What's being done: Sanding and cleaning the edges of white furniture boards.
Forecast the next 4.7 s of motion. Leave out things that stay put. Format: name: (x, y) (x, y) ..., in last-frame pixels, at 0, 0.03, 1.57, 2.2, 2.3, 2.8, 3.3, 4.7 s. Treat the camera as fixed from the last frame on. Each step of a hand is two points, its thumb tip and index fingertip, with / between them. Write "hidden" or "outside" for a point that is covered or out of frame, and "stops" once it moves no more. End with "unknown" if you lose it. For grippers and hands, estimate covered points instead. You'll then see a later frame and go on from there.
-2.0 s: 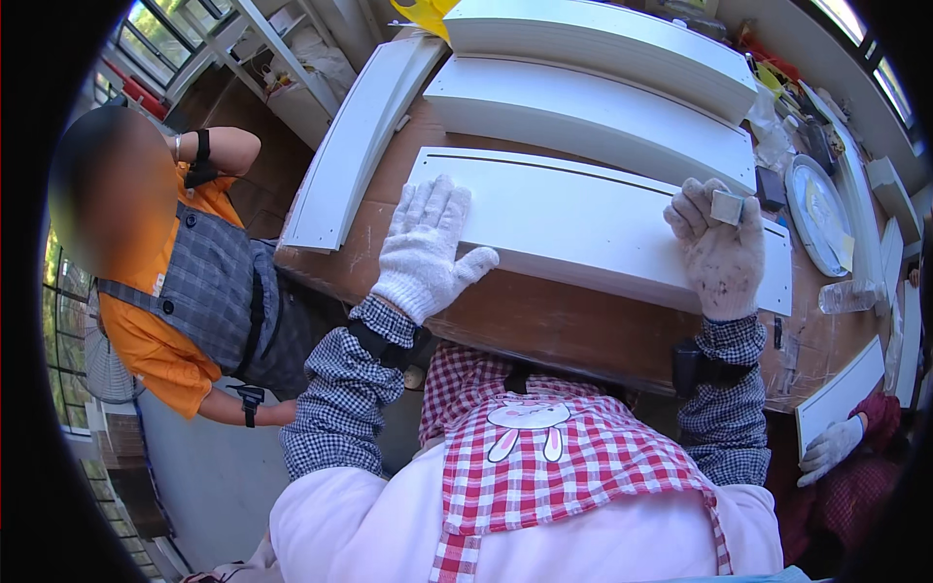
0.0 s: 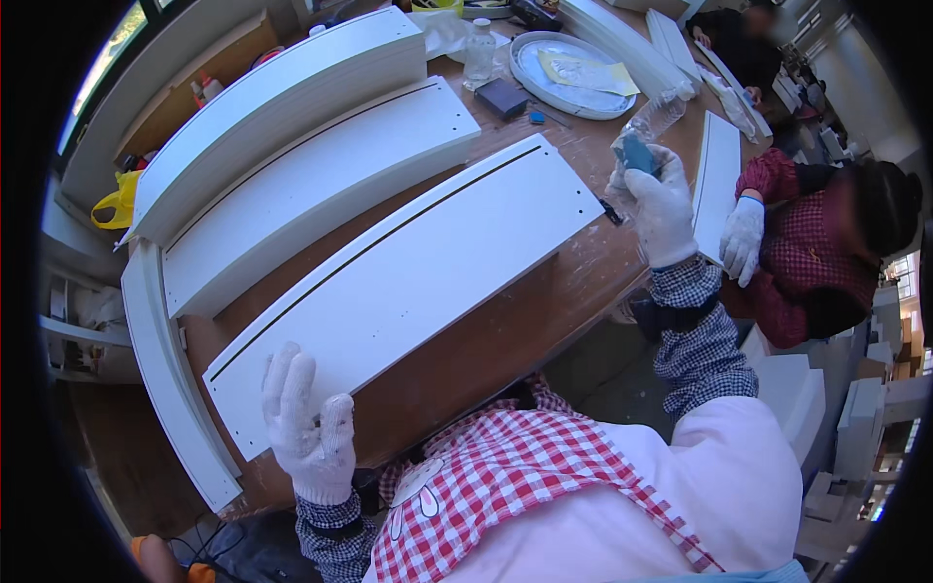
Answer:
blue sanding block: (636, 153) (636, 155) (559, 148) stops
stack of white grooved boards: (408, 284) (408, 284) (402, 291) (403, 284) (409, 290) (408, 336) (325, 407) (325, 407)
left hand: (342, 400)/(303, 361) (343, 394)/(305, 357) (318, 308)/(324, 287) (349, 275)/(363, 248) (357, 273)/(370, 245) (173, 334)/(201, 325) (206, 460)/(225, 444) (177, 371)/(178, 370)
right hand: (632, 165)/(635, 148) (627, 166)/(632, 152) (505, 198)/(510, 183) (502, 154)/(495, 177) (509, 160)/(498, 182) (584, 182)/(534, 202) (601, 183)/(557, 186) (603, 179)/(573, 183)

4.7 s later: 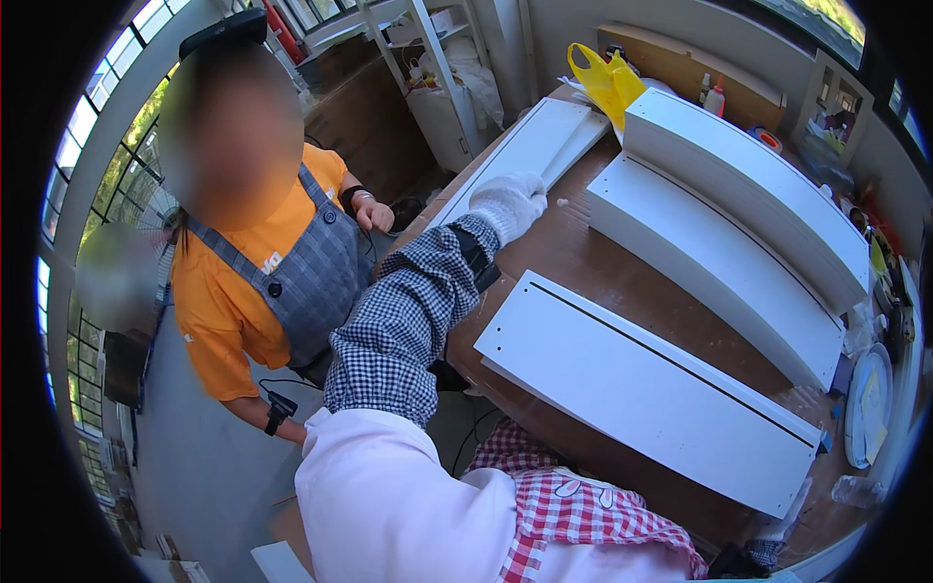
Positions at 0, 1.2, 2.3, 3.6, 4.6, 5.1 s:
small white filler stick: hidden hidden (673, 433) (652, 404) (621, 394) (570, 384)
left hand: (541, 202)/(536, 199) (549, 221)/(543, 206) (651, 434)/(650, 411) (637, 414)/(640, 396) (623, 410)/(630, 386) (571, 396)/(576, 382)
right hand: (807, 480)/(796, 461) (842, 468)/(834, 433) (642, 429)/(658, 402) (640, 414)/(653, 393) (634, 423)/(651, 391) (651, 429)/(689, 349)

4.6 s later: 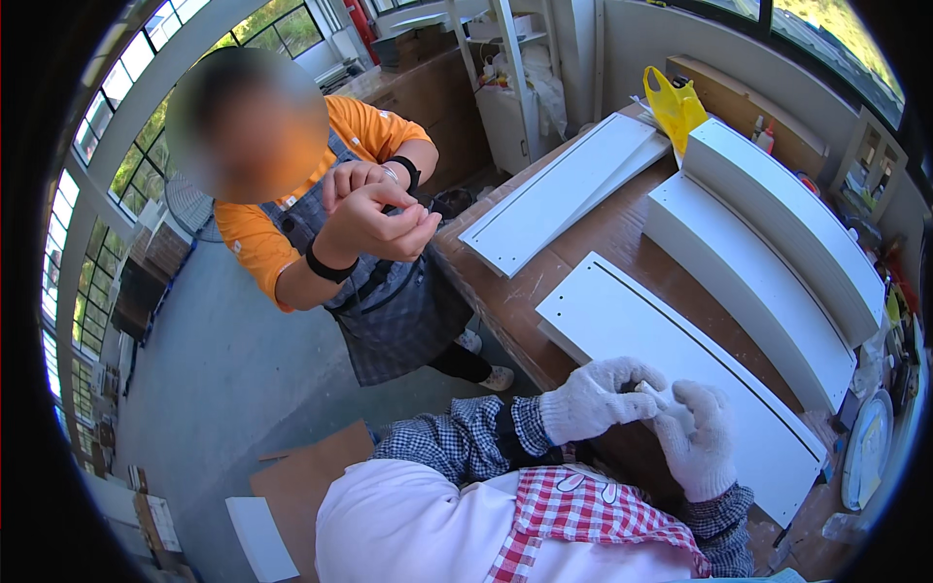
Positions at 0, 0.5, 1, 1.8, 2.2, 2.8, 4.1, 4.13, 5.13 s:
small white filler stick: (650, 392) (601, 380) (515, 315) (540, 356) (542, 361) (540, 359) (529, 313) stops
left hand: (652, 405)/(661, 385) (601, 387)/(609, 375) (517, 321)/(511, 305) (549, 366)/(545, 344) (549, 370)/(545, 348) (551, 369)/(544, 345) (538, 318)/(532, 307) stops
right hand: (659, 422)/(680, 393) (670, 436)/(718, 361) (664, 433)/(711, 369) (666, 438)/(716, 372) (664, 438)/(715, 372) (665, 438)/(717, 372) (663, 433)/(709, 376) (663, 434)/(708, 376) (662, 442)/(708, 377)

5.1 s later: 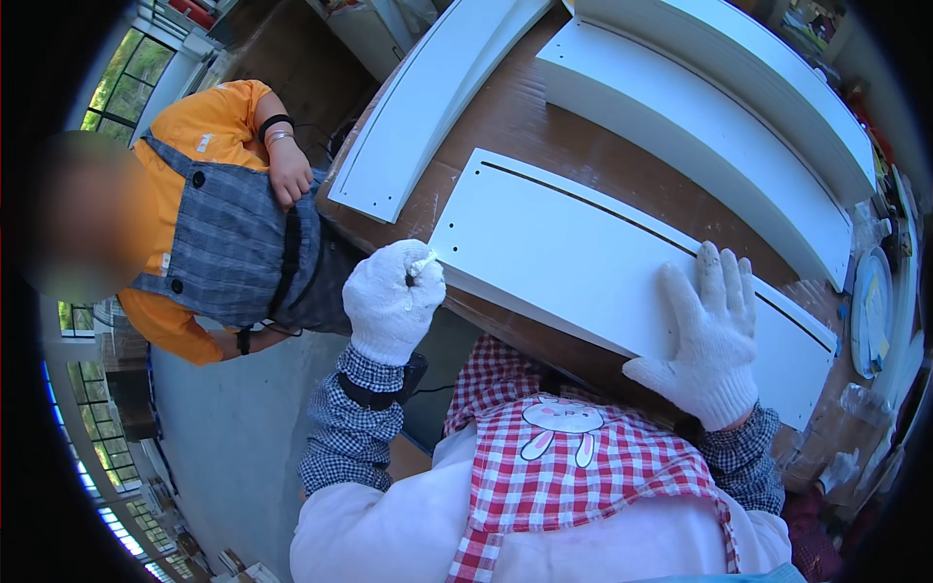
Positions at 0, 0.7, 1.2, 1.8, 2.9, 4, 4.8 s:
small white filler stick: (423, 262) (416, 258) (426, 261) (419, 263) (415, 262) (463, 291) (746, 348)
left hand: (431, 261)/(421, 250) (430, 261)/(423, 250) (434, 258)/(426, 248) (424, 262)/(415, 247) (423, 261)/(418, 246) (477, 298)/(498, 260) (600, 319)/(619, 246)

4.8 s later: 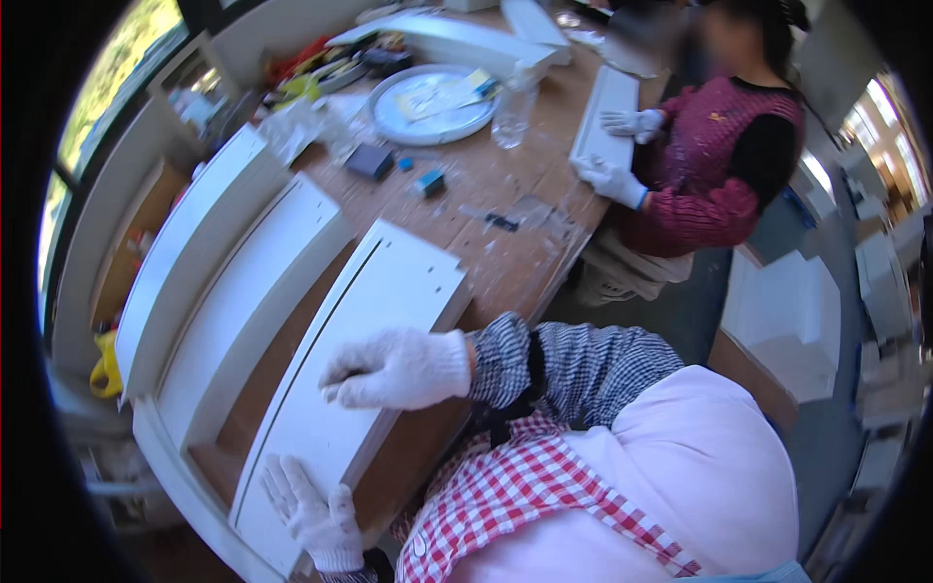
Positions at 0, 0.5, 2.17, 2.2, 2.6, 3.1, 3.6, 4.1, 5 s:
blue sanding block: (429, 184) (429, 184) (432, 185) (437, 183) (408, 170) (400, 194) (395, 188) (421, 211) (498, 265)
small white filler stick: (329, 391) (347, 434) (367, 228) stops
left hand: (333, 483)/(281, 459) (278, 545)/(237, 535) (309, 470)/(275, 447) (309, 470)/(275, 446) (308, 481)/(277, 445) (309, 473)/(278, 449) (308, 473)/(276, 449) stops
right hand: (336, 401)/(328, 391) (373, 435)/(337, 416) (417, 178)/(448, 171) (422, 174)/(452, 167) (408, 160)/(396, 150) (396, 189)/(379, 174) (394, 186)/(376, 170) (425, 211)/(400, 190) (502, 283)/(497, 247)

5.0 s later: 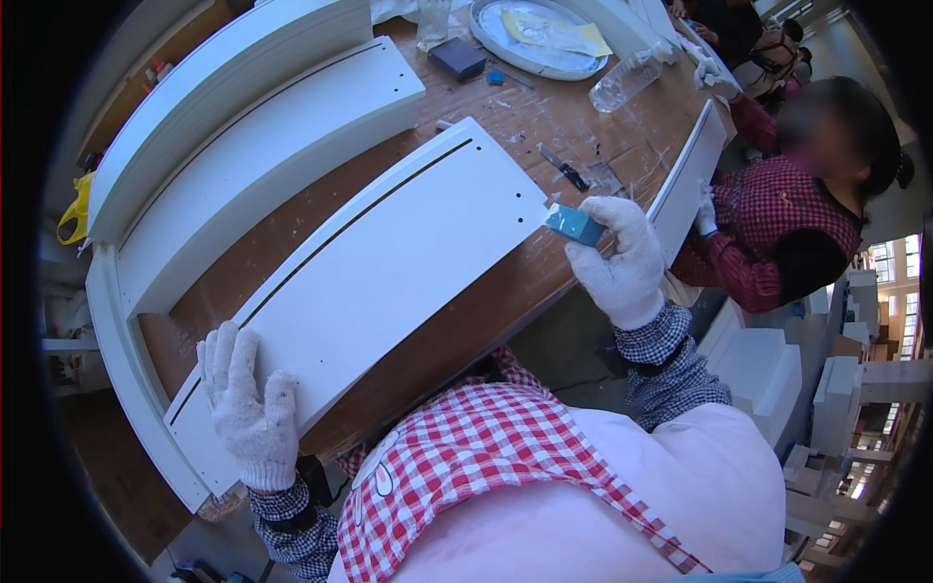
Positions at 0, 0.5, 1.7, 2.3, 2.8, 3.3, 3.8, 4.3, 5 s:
blue sanding block: (574, 224) (551, 251) (536, 262) (585, 225) (532, 263) (492, 309) (593, 213) (584, 220) (588, 219)
right hand: (572, 244)/(589, 208) (549, 266)/(573, 231) (532, 274)/(557, 243) (571, 240)/(598, 214) (537, 269)/(559, 237) (515, 309)/(493, 261) (618, 206)/(593, 197) (603, 203)/(575, 207) (607, 199)/(577, 210)

